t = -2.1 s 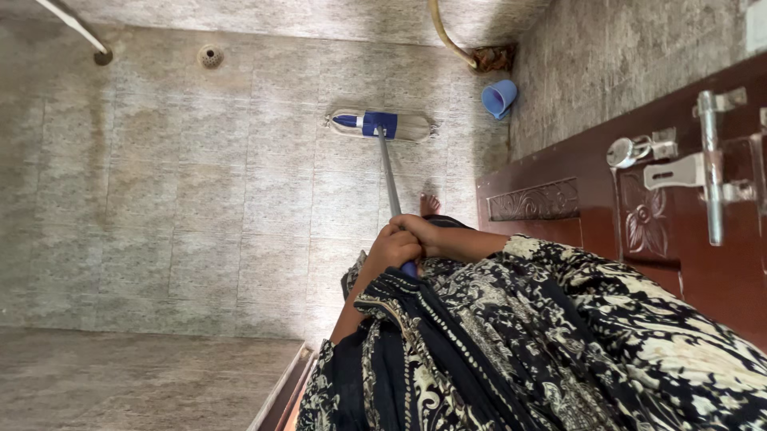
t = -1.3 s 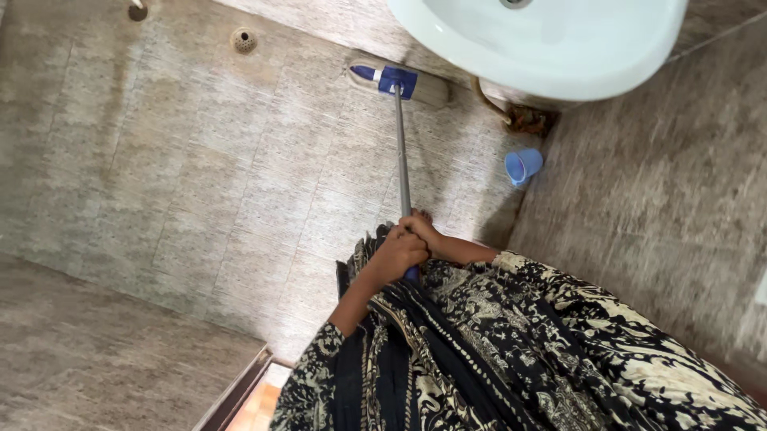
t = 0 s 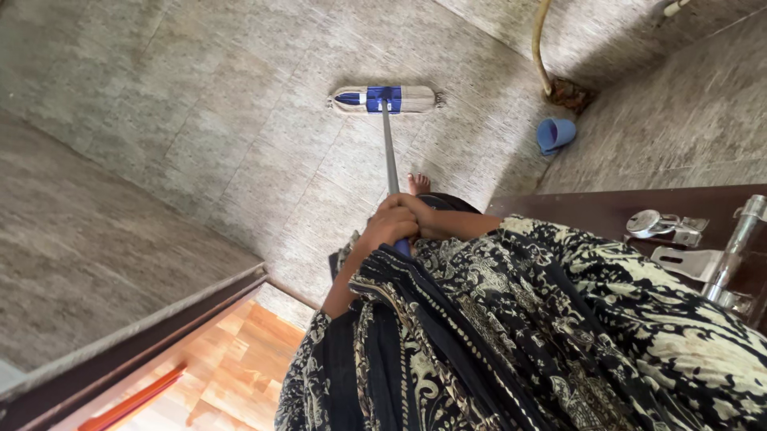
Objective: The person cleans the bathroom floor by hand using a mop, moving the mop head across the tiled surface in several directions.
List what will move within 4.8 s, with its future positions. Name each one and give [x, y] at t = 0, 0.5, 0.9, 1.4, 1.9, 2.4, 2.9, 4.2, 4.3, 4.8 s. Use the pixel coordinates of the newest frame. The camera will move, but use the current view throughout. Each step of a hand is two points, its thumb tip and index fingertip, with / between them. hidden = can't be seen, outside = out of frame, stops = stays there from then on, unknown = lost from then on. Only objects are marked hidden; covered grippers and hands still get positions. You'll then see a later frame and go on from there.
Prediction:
flat mop with blue and grey head and grey handle: [385, 104] [386, 11] outside outside [325, 21] [319, 19] outside outside outside outside
left hand: [419, 245]/[415, 239] [420, 163]/[419, 163] [430, 100]/[432, 97] [404, 112]/[405, 99] [366, 150]/[364, 150] [343, 143]/[335, 143] [323, 59]/[318, 51] [254, 67]/[255, 67] [243, 66]/[244, 65] [248, 49]/[246, 49]
right hand: [390, 202]/[382, 215] [391, 139]/[391, 148] [396, 80]/[399, 91] [392, 79]/[378, 68] [339, 119]/[340, 134] [332, 124]/[328, 131] [318, 45]/[314, 54] [260, 58]/[254, 70] [250, 61]/[243, 75] [251, 42]/[246, 55]

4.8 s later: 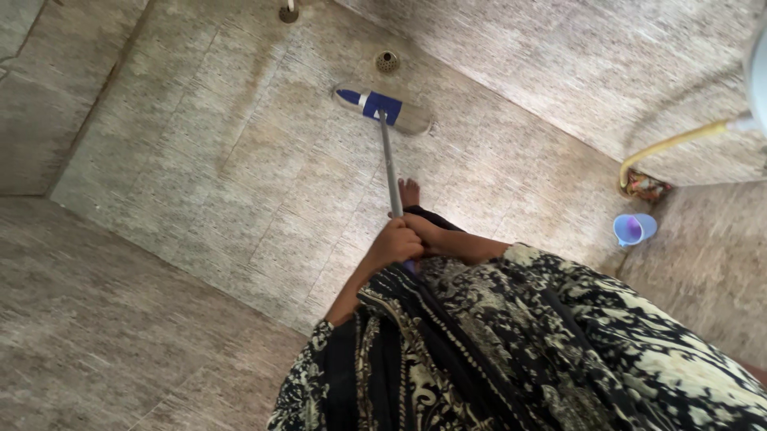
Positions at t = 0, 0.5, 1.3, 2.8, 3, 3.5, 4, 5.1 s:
flat mop with blue and grey head and grey handle: [382, 114] [383, 4] [313, 75] outside outside [204, 3] [164, 52] outside
left hand: [417, 253]/[415, 253] [408, 171]/[404, 160] [313, 211]/[312, 208] [283, 107]/[284, 107] [279, 100]/[278, 102] [229, 146]/[222, 144] [184, 174]/[174, 172] [244, 58]/[252, 60]
right hand: [394, 217]/[389, 229] [374, 149]/[369, 159] [305, 175]/[304, 185] [286, 113]/[298, 116] [278, 98]/[278, 108] [217, 114]/[217, 130] [212, 153]/[208, 164] [243, 80]/[242, 82]

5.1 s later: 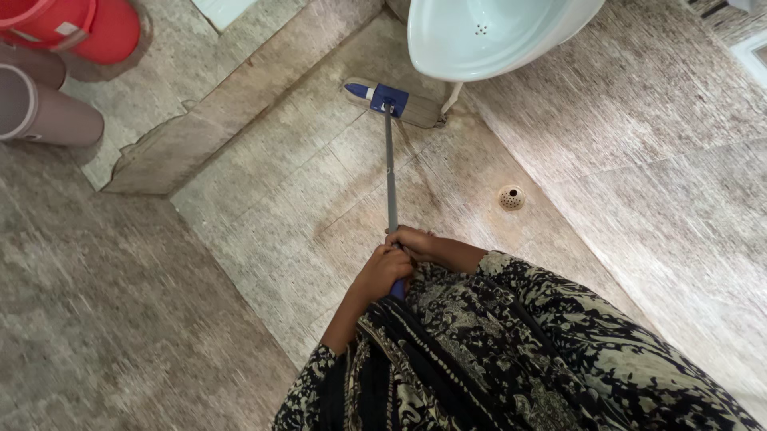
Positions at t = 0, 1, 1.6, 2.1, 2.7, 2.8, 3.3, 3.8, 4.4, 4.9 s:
flat mop with blue and grey head and grey handle: [388, 105] [382, 240] [377, 194] [404, 201] [440, 252] [436, 244] [388, 179] [347, 112] [395, 173] [430, 224]
left hand: [409, 276]/[415, 278] [446, 364]/[436, 371] [401, 305]/[399, 316] [480, 308]/[477, 312] [567, 363]/[562, 362] [575, 355]/[568, 359] [523, 299]/[518, 300] [488, 215]/[473, 211] [538, 285]/[513, 275] [560, 323]/[542, 325]
right hand: [387, 244]/[386, 242] [411, 309]/[409, 316] [374, 289]/[383, 297] [433, 308]/[440, 307] [494, 307]/[493, 308] [490, 304]/[491, 303] [452, 259]/[458, 261] [419, 199]/[425, 201] [449, 241]/[461, 249] [498, 301]/[493, 296]

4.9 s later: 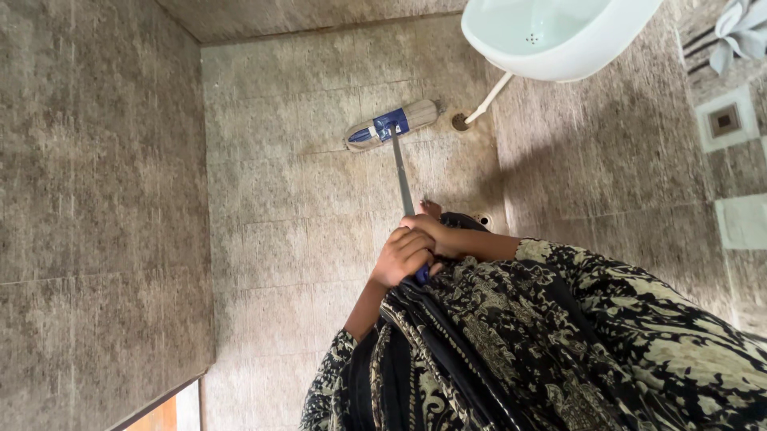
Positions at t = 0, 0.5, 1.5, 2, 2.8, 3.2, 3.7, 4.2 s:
flat mop with blue and grey head and grey handle: [392, 128] [382, 45] outside [348, 116] [321, 14] outside [299, 38] [244, 140]
left hand: [443, 261]/[427, 256] [427, 180]/[416, 172] [425, 149]/[412, 142] [392, 256]/[384, 256] [349, 167]/[343, 159] [355, 137]/[348, 128] [312, 184]/[311, 182] [268, 265]/[264, 269]
right hand: [408, 243]/[408, 236] [397, 157]/[396, 164] [397, 148]/[398, 136] [385, 260]/[377, 243] [334, 166]/[341, 156] [339, 132]/[344, 124] [306, 188]/[316, 175] [283, 268]/[288, 256]

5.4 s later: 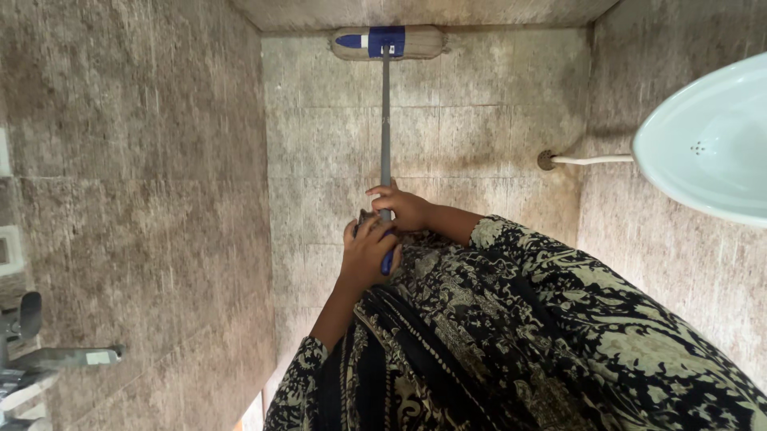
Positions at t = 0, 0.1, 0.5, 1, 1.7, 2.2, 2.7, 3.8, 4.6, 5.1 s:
flat mop with blue and grey head and grey handle: [386, 48] [386, 47] [365, 149] [316, 301] [300, 247] [296, 103] [294, 84] [228, 226] [249, 53] [254, 90]
left hand: [398, 250]/[395, 242] [397, 254]/[392, 244] [371, 317]/[367, 307] outside [328, 408]/[321, 408] [305, 282]/[302, 275] [299, 274]/[296, 261] [253, 389]/[245, 386] [268, 245]/[266, 234] [275, 267]/[270, 257]
right hand: [381, 229]/[382, 218] [381, 231]/[380, 219] [358, 288]/[357, 274] [337, 397]/[336, 384] [332, 362]/[330, 349] [311, 246]/[306, 238] [317, 234]/[304, 224] [268, 348]/[248, 337] [282, 222]/[276, 211] [281, 235]/[276, 222]

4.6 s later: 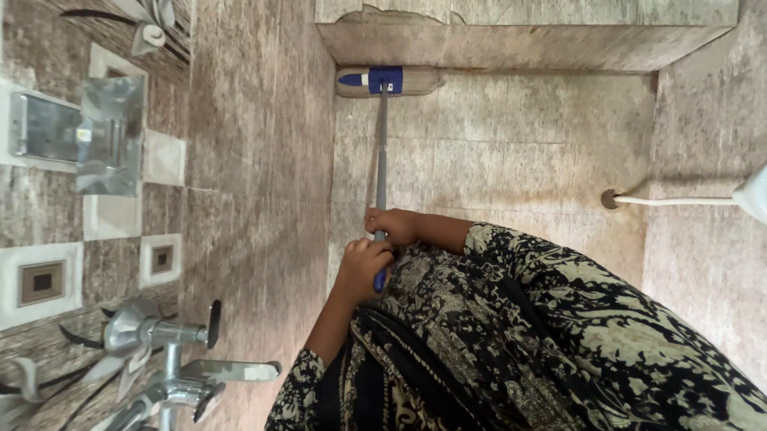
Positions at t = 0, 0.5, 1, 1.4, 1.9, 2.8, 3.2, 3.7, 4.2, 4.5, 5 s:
flat mop with blue and grey head and grey handle: [385, 85] [390, 119] [401, 254] [408, 248] [434, 162] [446, 268] [446, 368] [421, 263] [426, 205] [421, 276] outside
left hand: [388, 269]/[390, 257] [392, 292]/[390, 281] [407, 402]/[401, 399] [422, 402]/[417, 404] [455, 335]/[452, 328] outside/[455, 417] outside outside [410, 416]/[411, 400] outside outside
right hand: [382, 247]/[375, 236] [381, 260]/[375, 246] [394, 363]/[385, 343] [405, 372]/[396, 354] [431, 295]/[430, 285] [443, 381]/[439, 368] outside [420, 397]/[420, 388] [402, 364]/[399, 352] [401, 386]/[398, 373] outside

